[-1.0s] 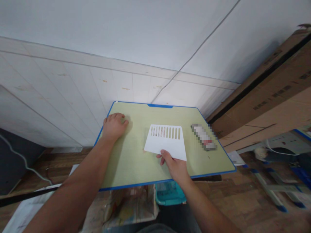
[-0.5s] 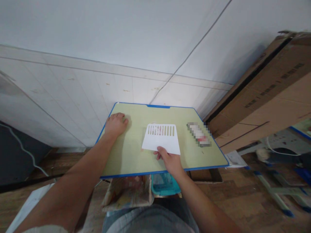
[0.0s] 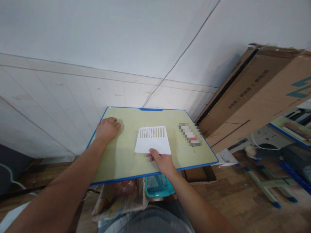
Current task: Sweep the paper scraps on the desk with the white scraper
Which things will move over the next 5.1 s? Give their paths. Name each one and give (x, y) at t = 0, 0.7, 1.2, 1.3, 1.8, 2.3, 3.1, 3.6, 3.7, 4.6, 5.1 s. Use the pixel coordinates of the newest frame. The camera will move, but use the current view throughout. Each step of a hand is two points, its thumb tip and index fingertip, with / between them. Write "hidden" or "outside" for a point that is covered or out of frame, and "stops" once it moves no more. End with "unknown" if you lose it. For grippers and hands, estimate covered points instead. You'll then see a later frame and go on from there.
white slotted scraper: (153, 140) (154, 144) (154, 144) (155, 144) (156, 143) (163, 137) (159, 124) (153, 122) (153, 122) (160, 139) (156, 145)
left hand: (118, 123)/(117, 121) (117, 124)/(117, 122) (118, 124)/(118, 122) (118, 124)/(118, 122) (118, 124)/(118, 122) (118, 124)/(118, 122) (136, 132)/(137, 133) (142, 142)/(148, 135) (142, 142)/(147, 137) (129, 128)/(131, 126) (117, 125)/(114, 121)
right hand: (149, 149)/(149, 154) (149, 152)/(152, 164) (151, 151)/(150, 162) (150, 151)/(150, 162) (152, 153)/(152, 161) (161, 143)/(165, 148) (158, 128)/(165, 138) (151, 123)/(158, 132) (151, 122)/(158, 131) (155, 146)/(157, 151) (152, 154)/(153, 163)

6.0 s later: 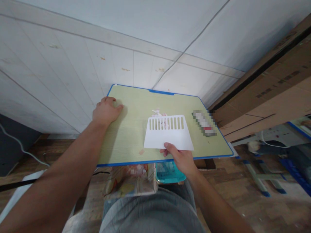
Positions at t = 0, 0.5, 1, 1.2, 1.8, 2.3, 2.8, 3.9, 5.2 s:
white slotted scraper: (168, 132) (163, 137) (161, 139) (178, 129) (169, 120) (174, 122) (171, 121) (178, 125) (183, 128)
left hand: (126, 104)/(118, 101) (122, 105)/(116, 102) (120, 106)/(115, 101) (119, 106)/(115, 101) (118, 106)/(115, 101) stops
right hand: (163, 143)/(164, 155) (159, 147)/(163, 160) (160, 150)/(161, 159) (171, 138)/(170, 145) (165, 128)/(164, 137) (169, 130)/(167, 139) (167, 129)/(167, 138) (174, 133)/(174, 142) (179, 136)/(180, 146)

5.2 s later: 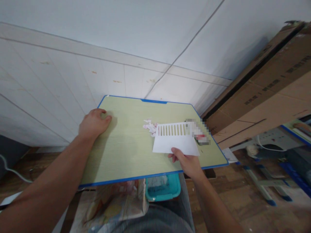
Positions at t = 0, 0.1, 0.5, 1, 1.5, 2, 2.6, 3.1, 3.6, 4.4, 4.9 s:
white slotted scraper: (174, 138) (176, 139) (175, 138) (179, 139) (182, 140) (183, 144) (184, 147) (185, 147) (188, 151) (187, 149) (177, 150)
right hand: (171, 148)/(172, 158) (172, 147)/(173, 157) (171, 148)/(172, 158) (176, 148)/(176, 156) (179, 148)/(179, 156) (180, 151)/(182, 161) (183, 155)/(185, 163) (183, 155)/(186, 163) (186, 159)/(188, 167) (184, 158)/(185, 168) (174, 160)/(174, 171)

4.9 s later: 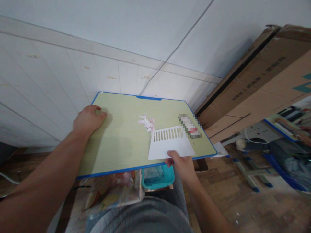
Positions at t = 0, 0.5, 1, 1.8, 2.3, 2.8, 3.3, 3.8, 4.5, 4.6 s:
white slotted scraper: (170, 143) (171, 142) (166, 144) (167, 149) (162, 149) (171, 143) (174, 131) (174, 130) (174, 133) (173, 133)
small white paper scrap: hidden hidden hidden hidden hidden hidden hidden (152, 138) (151, 147) (151, 147)
right hand: (167, 152)/(167, 162) (168, 151)/(167, 160) (163, 153)/(163, 164) (163, 158)/(163, 171) (159, 158)/(159, 171) (168, 149)/(168, 158) (169, 135)/(169, 143) (169, 138)/(168, 144) (171, 140)/(171, 147) (170, 141)/(170, 147)

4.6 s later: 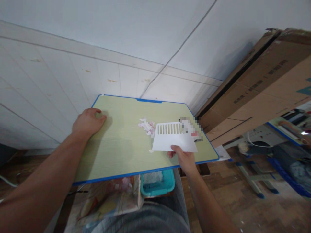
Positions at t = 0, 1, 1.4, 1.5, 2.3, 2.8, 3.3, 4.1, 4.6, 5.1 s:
white slotted scraper: (174, 137) (173, 141) (175, 142) (175, 143) (175, 144) (174, 145) (178, 146) (177, 136) (175, 134) (175, 138)
small white paper scrap: (151, 151) (151, 157) (152, 160) (152, 160) (154, 162) (154, 163) (157, 166) hidden hidden hidden
right hand: (171, 145)/(171, 151) (172, 150)/(172, 159) (173, 149)/(174, 161) (172, 150)/(174, 162) (173, 151)/(175, 164) (172, 153)/(174, 162) (174, 153)/(177, 165) (173, 144)/(173, 151) (170, 143)/(170, 152) (170, 144)/(171, 153)

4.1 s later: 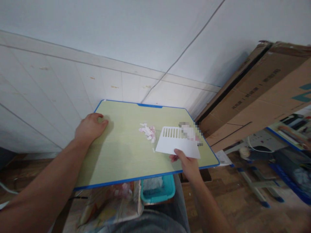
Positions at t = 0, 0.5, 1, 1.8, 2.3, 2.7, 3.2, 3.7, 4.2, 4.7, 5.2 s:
white slotted scraper: (178, 141) (176, 139) (176, 143) (177, 148) (175, 151) (179, 149) (174, 134) (177, 136) (169, 136) (171, 140) (169, 143)
narrow white paper scrap: (154, 150) (154, 149) (154, 155) (155, 167) (156, 175) hidden hidden hidden hidden hidden hidden
left hand: (106, 120)/(102, 117) (106, 120)/(102, 117) (106, 120)/(103, 118) (106, 120)/(102, 117) (106, 119)/(102, 117) (106, 119)/(102, 117) (109, 115)/(102, 111) stops
right hand: (173, 149)/(174, 156) (171, 148)/(171, 157) (171, 150)/(172, 158) (174, 156)/(176, 165) (172, 158)/(176, 168) (177, 154)/(179, 165) (169, 140)/(169, 146) (170, 138)/(169, 148) (165, 141)/(164, 151) (165, 146)/(165, 156) (164, 149)/(164, 160)

